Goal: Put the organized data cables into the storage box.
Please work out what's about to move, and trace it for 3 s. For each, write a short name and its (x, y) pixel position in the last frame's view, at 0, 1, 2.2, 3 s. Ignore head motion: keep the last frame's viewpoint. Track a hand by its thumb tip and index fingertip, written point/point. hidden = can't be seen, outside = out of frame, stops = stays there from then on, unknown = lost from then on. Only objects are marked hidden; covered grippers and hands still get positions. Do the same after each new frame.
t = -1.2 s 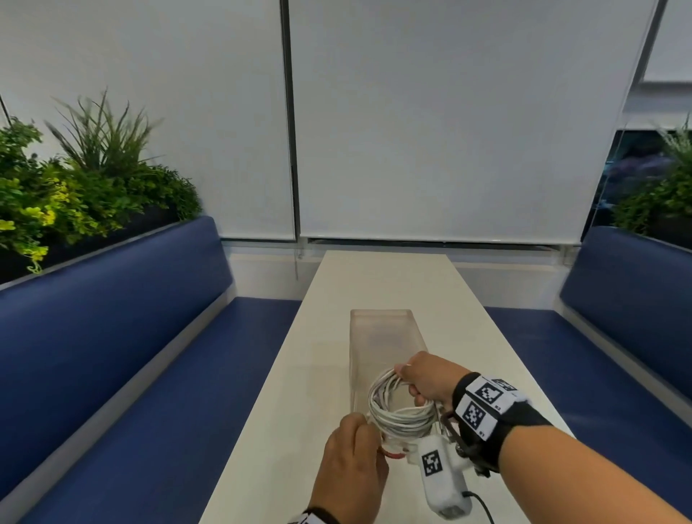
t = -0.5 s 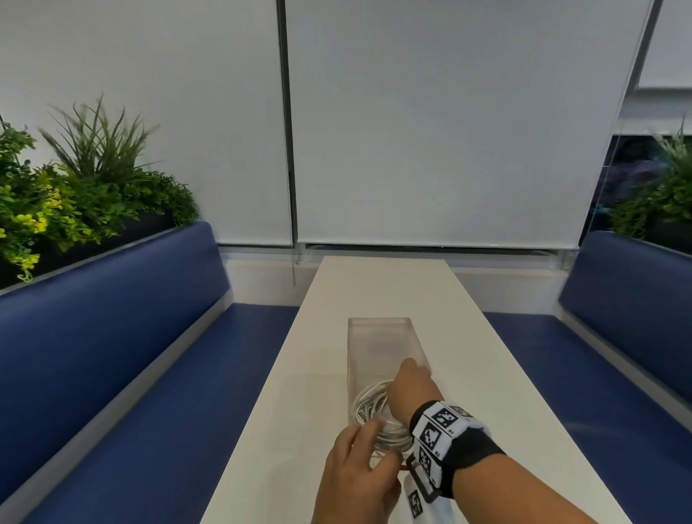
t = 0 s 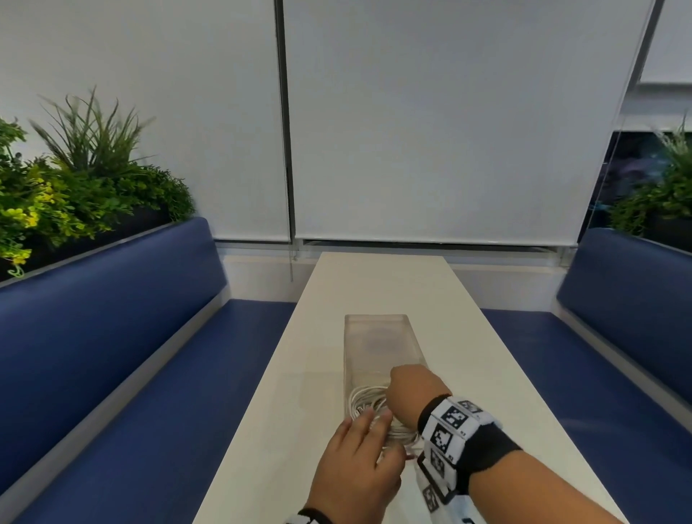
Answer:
coiled white data cable: (377, 409) (385, 396) (383, 364) (381, 354)
clear plastic drawer with red handle: (400, 441) (392, 414) (387, 383) (385, 375)
left hand: (384, 462)/(389, 458) (374, 437)/(375, 432) (372, 398)/(378, 393) (367, 374)/(361, 344)
right hand: (396, 386)/(396, 387) (403, 437)/(402, 400) (415, 434)/(396, 404) (403, 373)/(402, 355)

